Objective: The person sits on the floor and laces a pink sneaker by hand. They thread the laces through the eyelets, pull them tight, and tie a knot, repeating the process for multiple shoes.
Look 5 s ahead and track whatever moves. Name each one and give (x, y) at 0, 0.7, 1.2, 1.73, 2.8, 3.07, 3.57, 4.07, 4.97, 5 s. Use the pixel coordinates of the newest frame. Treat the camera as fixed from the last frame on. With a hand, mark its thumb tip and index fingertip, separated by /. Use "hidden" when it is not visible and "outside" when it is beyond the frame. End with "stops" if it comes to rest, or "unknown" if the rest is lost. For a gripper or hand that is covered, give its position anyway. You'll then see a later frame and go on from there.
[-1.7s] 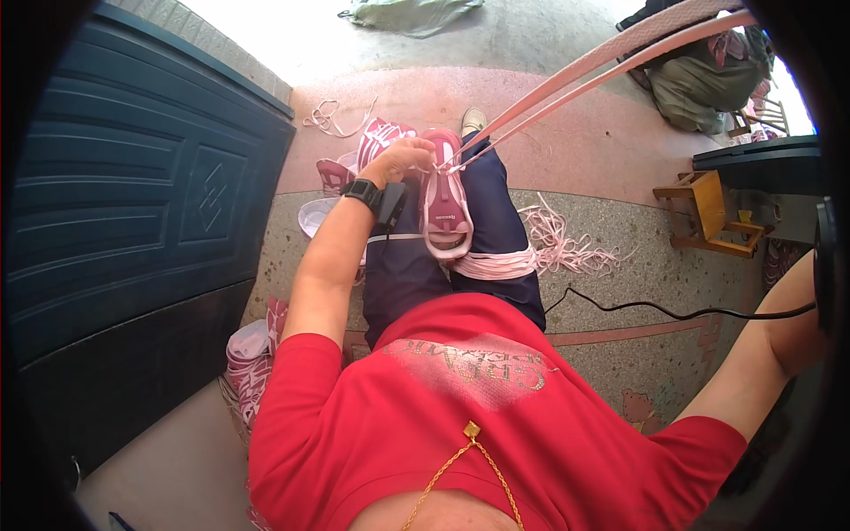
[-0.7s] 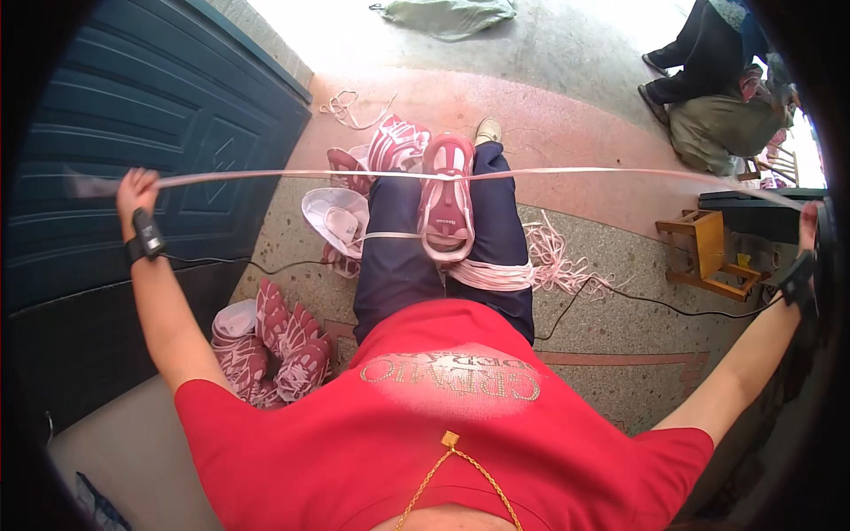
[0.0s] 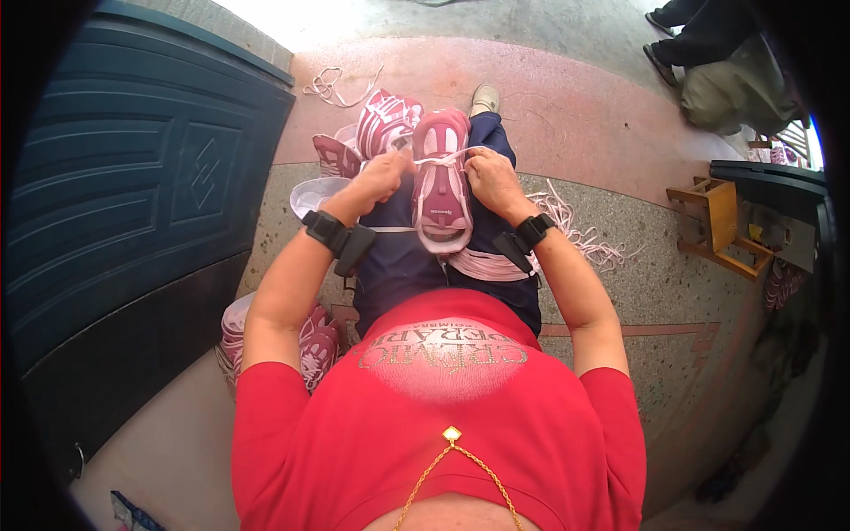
pale pink shoelace: (444, 159) (439, 160) (443, 159) (455, 156) (568, 170) (442, 161) (436, 156) (601, 166) (443, 170) (443, 170)
left hand: (407, 149)/(410, 169) (413, 171)/(407, 173) (427, 175)/(416, 172) (443, 161)/(437, 157) (421, 151)/(419, 140) (423, 159)/(425, 146) (419, 138)/(421, 127) (475, 180)/(483, 172) (411, 162)/(408, 175) (414, 164)/(412, 176)

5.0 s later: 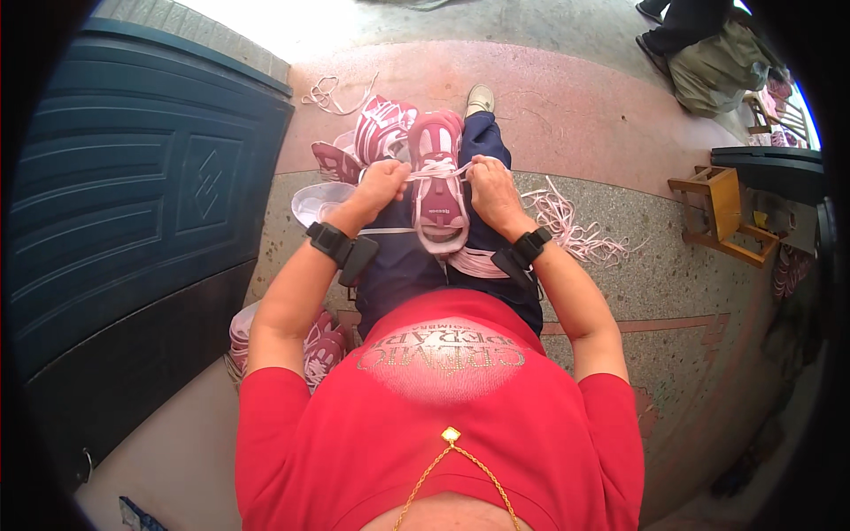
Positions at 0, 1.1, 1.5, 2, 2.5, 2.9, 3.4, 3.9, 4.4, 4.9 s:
pale pink shoelace: (438, 171) (438, 169) (464, 161) (473, 143) (538, 163) (436, 165) (497, 118) (437, 174) stops
left hand: (409, 167)/(408, 178) (423, 189)/(413, 181) (454, 147)/(454, 132) (456, 133)/(457, 133) (416, 140)/(412, 120) (413, 163)/(412, 133) (415, 150)/(416, 139) (230, 69)/(220, 90) (339, 142)/(346, 153) (407, 187)/(408, 188)
right hand: (470, 181)/(471, 176) (453, 188)/(462, 180) (458, 186)/(458, 177) (457, 177)/(454, 170) unknown

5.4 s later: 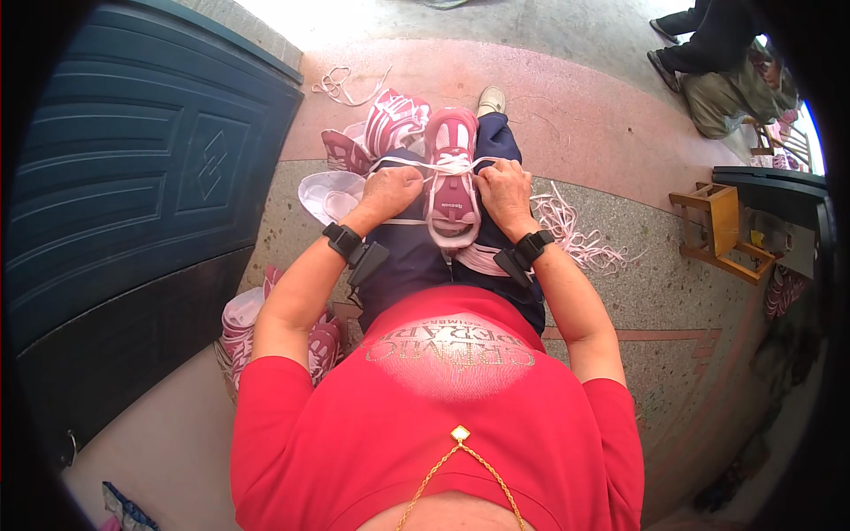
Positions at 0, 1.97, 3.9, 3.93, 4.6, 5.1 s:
pale pink shoelace: (452, 165) (545, 178) (456, 167) (457, 167) (403, 158) (448, 161)
left hand: (420, 180)/(417, 180) (439, 176)/(439, 171) (436, 171)/(432, 171) (436, 174)/(432, 175) (454, 181)/(445, 176) (457, 174)/(445, 177)
right hand: (476, 179)/(482, 177) (790, 158)/(781, 176) (479, 155)/(472, 156) (480, 156)/(474, 157) (430, 149)/(421, 131) (465, 192)/(468, 186)

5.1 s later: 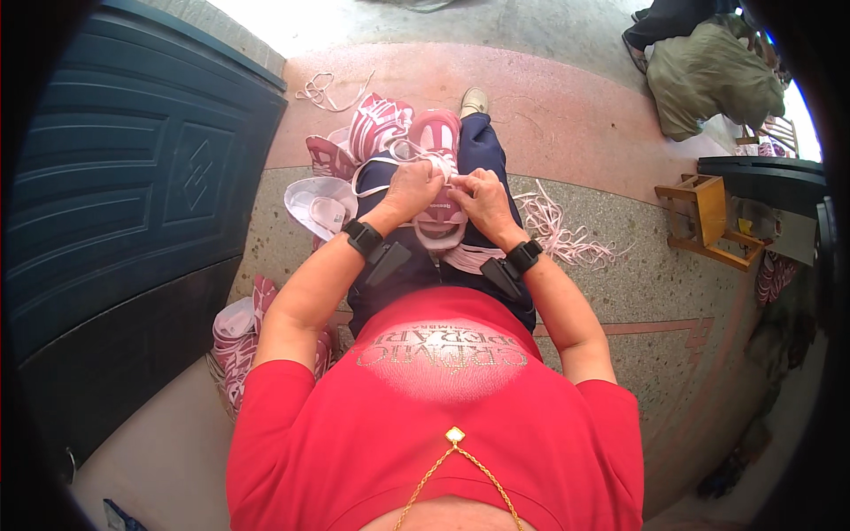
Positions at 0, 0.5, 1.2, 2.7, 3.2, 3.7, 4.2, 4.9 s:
left hand: (441, 175)/(430, 178) (305, 126)/(311, 129) (370, 158)/(375, 164) (403, 169)/(399, 178) (340, 176)/(339, 171) (429, 176)/(422, 168) (431, 164)/(424, 164) (401, 190)/(402, 188)
right hand: (450, 193)/(453, 186) (591, 194)/(580, 185) (456, 183)/(450, 166) (451, 169)/(446, 161) (463, 170)/(468, 164) (470, 184)/(472, 183) (473, 189)/(475, 185) (472, 199)/(473, 196)

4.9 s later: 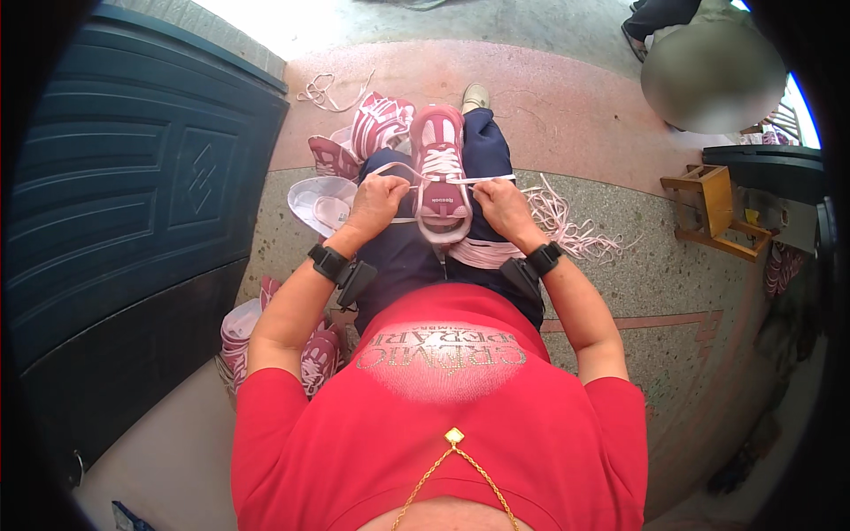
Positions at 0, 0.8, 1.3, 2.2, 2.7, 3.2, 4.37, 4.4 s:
pale pink shoelace: (442, 169) (440, 165) (444, 165) (525, 170) (440, 168) stops
left hand: (404, 186)/(405, 184) (420, 180)/(417, 182) (423, 183)/(417, 179) (467, 152)/(467, 151) (397, 179)/(396, 178) (388, 173)/(385, 170) (405, 181)/(405, 186) (404, 184)/(403, 188)
right hand: (476, 193)/(476, 190) (466, 181)/(473, 179) (467, 190)/(468, 180) (695, 142)/(691, 145) (439, 196)/(443, 193) (483, 100)/(503, 122) (474, 186)/(478, 187) (474, 187)/(477, 188)

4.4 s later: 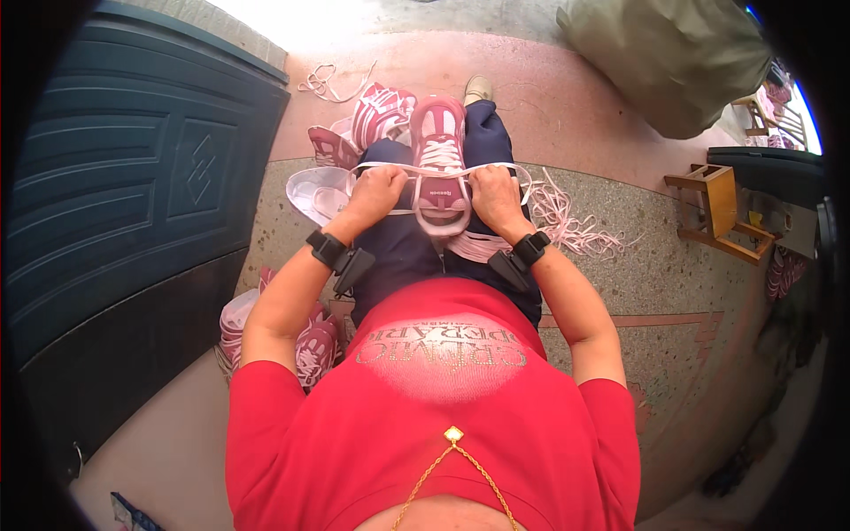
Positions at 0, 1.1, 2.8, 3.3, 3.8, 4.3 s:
left hand: (403, 175)/(402, 180) (413, 192)/(407, 189) (408, 159)/(412, 142) (380, 105)/(392, 109) (388, 172)/(390, 178) (400, 187)/(398, 184)
right hand: (474, 180)/(477, 181) (469, 183)/(471, 178) (450, 142)/(458, 163) (654, 73)/(643, 77) (479, 185)/(480, 189) (467, 186)/(465, 181)

